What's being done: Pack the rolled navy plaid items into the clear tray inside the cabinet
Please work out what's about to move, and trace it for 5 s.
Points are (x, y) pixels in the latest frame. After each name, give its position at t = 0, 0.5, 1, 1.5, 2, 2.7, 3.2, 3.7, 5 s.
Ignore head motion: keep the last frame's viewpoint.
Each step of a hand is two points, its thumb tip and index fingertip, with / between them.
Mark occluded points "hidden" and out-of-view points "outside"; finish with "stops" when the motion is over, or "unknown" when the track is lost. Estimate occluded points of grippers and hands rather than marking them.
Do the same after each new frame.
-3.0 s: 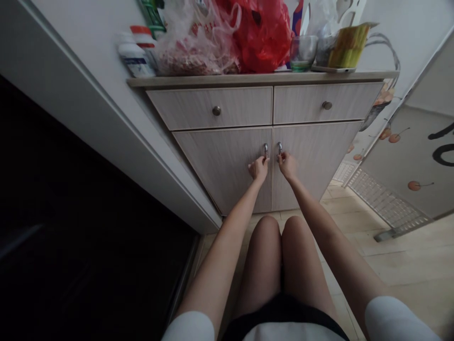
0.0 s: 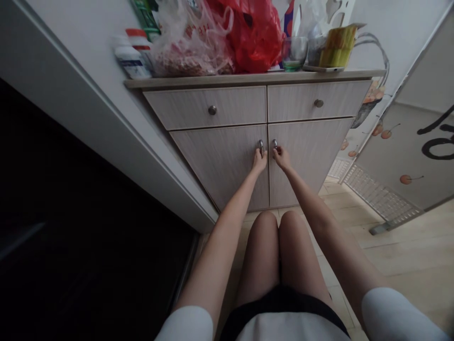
light wood cabinet door: (226, 169) (226, 177) (214, 183) (176, 202) (152, 210) (146, 208) stops
light wood cabinet door: (304, 161) (311, 166) (324, 166) (355, 181) (371, 181) (378, 179) stops
clear plastic tray: hidden hidden (280, 145) (280, 145) (280, 145) (280, 145) (280, 144) (284, 155) (279, 203)
left hand: (267, 152)/(266, 152) (256, 173)/(258, 174) (223, 205)/(224, 203) (155, 235)/(152, 237) (123, 233)/(110, 252) (247, 163)/(248, 163) (261, 149)/(263, 153) (260, 168)/(262, 170) (249, 207)/(251, 201)
right hand: (271, 146)/(272, 148) (287, 164)/(285, 167) (324, 186)/(319, 184) (385, 203)/(382, 204) (417, 195)/(422, 205) (323, 152)/(320, 152) (301, 146)/(299, 146) (311, 164)/(311, 167) (304, 160)/(307, 156)

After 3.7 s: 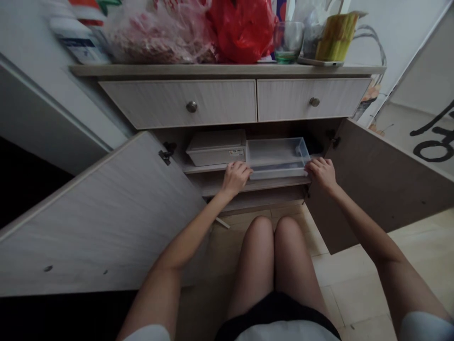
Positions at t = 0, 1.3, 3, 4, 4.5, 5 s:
clear plastic tray: (277, 158) (271, 210) (270, 213) (270, 209) stops
rolled navy plaid umbrella: (302, 145) (302, 145) (266, 204) (269, 199) stops
rolled navy plaid umbrella: hidden (305, 143) (305, 143) (303, 142) (302, 143) (296, 149)
left hand: (250, 173)/(253, 175) (239, 217)/(241, 208) (237, 219)/(239, 210) stops
right hand: (305, 168)/(305, 171) (298, 163)/(301, 159) (288, 201)/(284, 197) (303, 152)/(307, 145) (297, 151)/(305, 147) (307, 152)/(311, 154)

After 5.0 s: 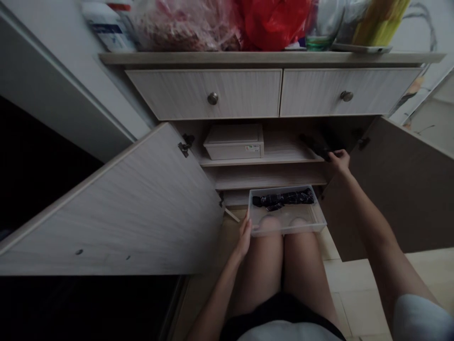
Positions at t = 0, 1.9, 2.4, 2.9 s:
rolled navy plaid umbrella: (316, 148) (285, 212) stops
rolled navy plaid umbrella: (333, 139) (330, 139) (329, 141) (320, 154)
right hand: (328, 152)/(333, 154) (328, 152)/(336, 147) (324, 148)/(330, 147) (337, 161)/(339, 164)

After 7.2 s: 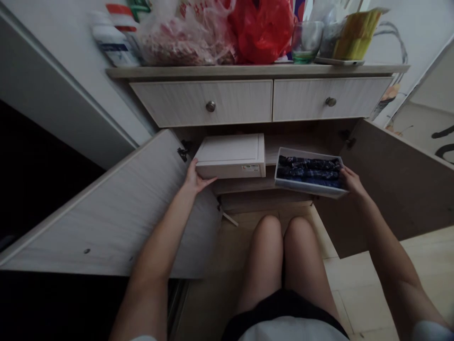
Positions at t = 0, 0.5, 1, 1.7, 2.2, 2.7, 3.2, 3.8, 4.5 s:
clear plastic tray: (311, 172) (300, 160) (299, 161) hidden hidden hidden hidden hidden hidden
white plastic storage box: (231, 156) (234, 160) (250, 162) (266, 158) (274, 154) (274, 153) (274, 150) (273, 145) (271, 138)
left hand: (198, 158)/(202, 159) (203, 162)/(205, 162) (218, 165)/(220, 164) (237, 162)/(237, 162) (254, 163)/(249, 169) (255, 161)/(251, 166) (263, 172)/(257, 159) (261, 160)/(256, 147) (259, 151)/(255, 138)
right hand: (337, 167)/(337, 165) (326, 151)/(325, 149) (309, 148)/(307, 148) (296, 144)/(288, 146) unknown

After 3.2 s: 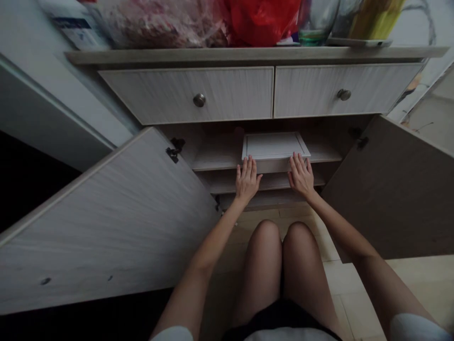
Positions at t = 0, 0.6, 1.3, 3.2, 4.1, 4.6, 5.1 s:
light wood cabinet door: (115, 228) (115, 228) (115, 228) (135, 220) (218, 187) (222, 178) (222, 172)
light wood cabinet door: (394, 189) (394, 189) (394, 189) (394, 192) (339, 180) (321, 170) (317, 165)
white plastic storage box: (275, 152) (274, 145) (272, 137) (274, 141) (274, 141) hidden hidden
left hand: (262, 176)/(256, 160) (261, 162)/(256, 147) (259, 151)/(254, 136) (90, 289)/(93, 283) (248, 202)/(250, 200) (265, 172)/(266, 174) (267, 162)/(268, 164)
right hand: (289, 173)/(289, 156) (287, 160)/(287, 146) (282, 148)/(284, 136) outside/(451, 244) (332, 206)/(326, 201) (288, 168)/(288, 169) (281, 157)/(282, 159)

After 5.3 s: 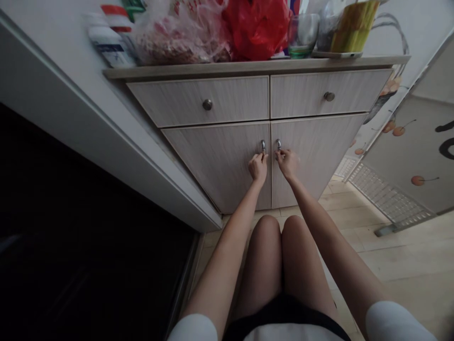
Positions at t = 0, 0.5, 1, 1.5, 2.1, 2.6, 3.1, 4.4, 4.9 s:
light wood cabinet door: (226, 167) (225, 168) (225, 168) (225, 168) (225, 168) (225, 167) (226, 176) (170, 204) (153, 209)
light wood cabinet door: (311, 159) (311, 160) (311, 160) (311, 160) (311, 160) (310, 160) (317, 168) (364, 182) (379, 184)
left hand: (266, 155)/(267, 158) (266, 153)/(266, 155) (266, 153)/(266, 156) (249, 165)/(248, 151) (256, 160)/(255, 147) (267, 152)/(266, 149) (261, 170)/(262, 169) (142, 249)/(140, 245) (117, 252)/(110, 258)

